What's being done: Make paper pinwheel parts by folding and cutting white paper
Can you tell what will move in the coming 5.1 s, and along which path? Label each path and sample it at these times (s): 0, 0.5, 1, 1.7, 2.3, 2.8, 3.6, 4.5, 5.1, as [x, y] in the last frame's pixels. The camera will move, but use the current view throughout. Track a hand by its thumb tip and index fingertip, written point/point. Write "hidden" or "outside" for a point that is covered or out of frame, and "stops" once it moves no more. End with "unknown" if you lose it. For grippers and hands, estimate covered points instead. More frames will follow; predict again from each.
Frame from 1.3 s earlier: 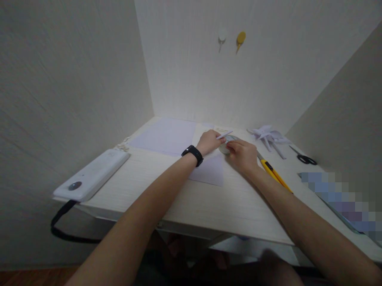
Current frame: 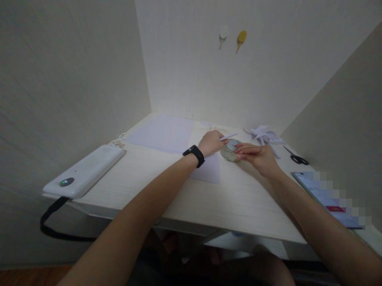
roll of clear tape: [231, 150] [236, 151] [235, 151] [240, 154] [251, 157] [249, 159] [242, 160] [242, 156] [245, 155]
narrow folded white paper strip: [228, 137] [231, 139] [229, 139] [236, 144] [235, 144] [237, 144] [234, 140] [235, 142] [236, 138]
yellow utility knife: [277, 174] [277, 174] [277, 174] [277, 174] [277, 174] [277, 174] hidden hidden [271, 167]
left hand: [228, 142]/[223, 146] [231, 143]/[225, 149] [229, 143]/[227, 146] [236, 149]/[234, 154] [238, 150]/[230, 157] [239, 151]/[238, 157] [231, 153]/[235, 155] [236, 156]/[234, 153] [237, 150]/[235, 147]
right hand: [235, 155]/[237, 155] [236, 149]/[236, 150] [237, 157]/[239, 158] [238, 160]/[240, 158] [266, 165]/[263, 162] [247, 156]/[246, 154] [233, 157]/[236, 153] [236, 157]/[241, 136] [264, 170]/[273, 174]

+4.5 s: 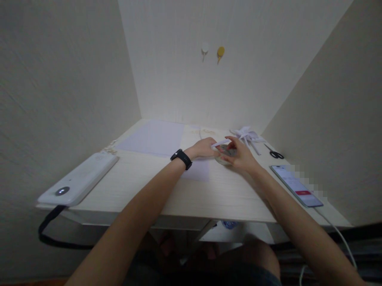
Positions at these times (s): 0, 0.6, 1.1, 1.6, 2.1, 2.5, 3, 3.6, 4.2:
narrow folded white paper strip: [220, 144] [221, 140] [223, 143] [224, 143] [225, 144] [225, 145] [221, 139] [207, 128] [204, 127]
yellow utility knife: hidden [251, 164] [269, 167] [253, 165] [248, 163] [248, 161] [249, 159] [243, 159] [239, 151]
left hand: [222, 155]/[221, 154] [222, 151]/[221, 148] [224, 149]/[220, 149] [223, 149]/[219, 150] [222, 148]/[219, 149] [222, 149]/[220, 150] [221, 147]/[218, 149] [214, 136]/[212, 138] [210, 138]/[212, 136]
right hand: [222, 157]/[225, 138] [247, 166]/[254, 169] [263, 171]/[265, 162] [256, 172]/[255, 161] [252, 170]/[252, 160] [249, 166]/[251, 159] [240, 147]/[238, 151] [233, 155]/[234, 154] [234, 145]/[234, 148]

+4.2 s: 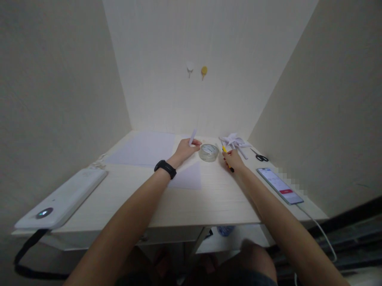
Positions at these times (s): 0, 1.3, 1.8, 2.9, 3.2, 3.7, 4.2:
narrow folded white paper strip: [193, 137] [208, 149] [208, 150] [212, 161] [209, 164] [209, 164] [207, 167]
yellow utility knife: [227, 157] hidden hidden hidden [244, 180] stops
left hand: [200, 147]/[201, 145] [213, 163]/[216, 160] [213, 160]/[215, 158] [208, 161]/[208, 160] [207, 163]/[206, 164] [206, 164]/[206, 165] [206, 166]/[205, 169]
right hand: [223, 152]/[223, 155] [214, 155]/[217, 156] [217, 155]/[218, 157] [215, 160]/[221, 151] [213, 162]/[218, 153] [212, 162]/[217, 155] [210, 165]/[211, 167]

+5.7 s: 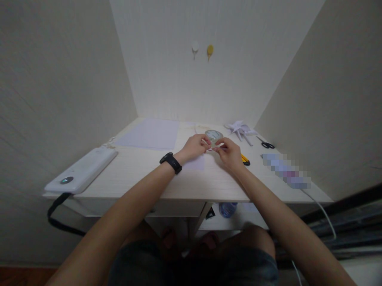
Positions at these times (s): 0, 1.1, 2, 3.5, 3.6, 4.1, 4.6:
narrow folded white paper strip: [211, 149] [212, 145] [218, 144] [189, 136] [190, 135] [185, 140] [185, 141]
left hand: [208, 148]/[210, 146] [205, 143]/[208, 144] [215, 144]/[218, 143] [210, 151]/[209, 154] [210, 150]/[209, 153] [205, 150]/[208, 153] [204, 152]/[206, 155]
right hand: [213, 148]/[215, 146] [216, 150]/[214, 147] [218, 142]/[216, 142] [216, 157]/[216, 156] [216, 156]/[215, 156] [214, 156]/[213, 155] [212, 155]/[214, 157]

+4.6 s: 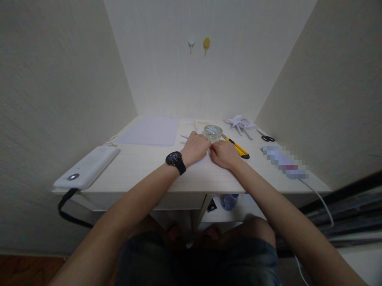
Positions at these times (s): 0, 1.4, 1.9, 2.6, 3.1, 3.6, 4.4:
narrow folded white paper strip: [185, 137] [183, 141] [182, 142] [217, 140] [210, 143] [208, 151] [209, 152]
left hand: [204, 147]/[206, 149] [205, 147]/[206, 148] [204, 141]/[206, 141] [213, 139]/[218, 138] [209, 143]/[213, 141] [206, 149]/[207, 152] [210, 149]/[208, 153]
right hand: [211, 149]/[213, 152] [212, 149]/[212, 151] [215, 145]/[215, 148] [217, 139]/[216, 142] [214, 142]/[213, 146] [209, 151]/[212, 152] [211, 151]/[214, 150]

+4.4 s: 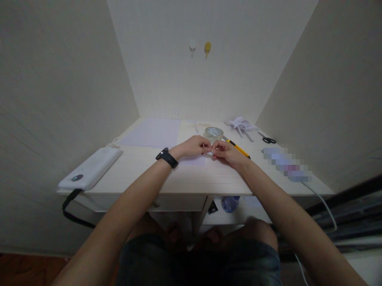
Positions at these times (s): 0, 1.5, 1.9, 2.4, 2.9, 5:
yellow utility knife: [238, 148] [238, 148] [238, 148] [238, 148] [238, 148] [295, 161]
left hand: [210, 150]/[208, 154] [206, 152]/[207, 154] [207, 155]/[205, 156] [203, 152]/[204, 155] [205, 156]/[204, 156] [213, 155]/[215, 158]
right hand: [211, 153]/[214, 151] [209, 154]/[210, 154] [210, 156]/[209, 156] [212, 155]/[212, 154] [212, 159]/[212, 161] [297, 175]/[282, 149]

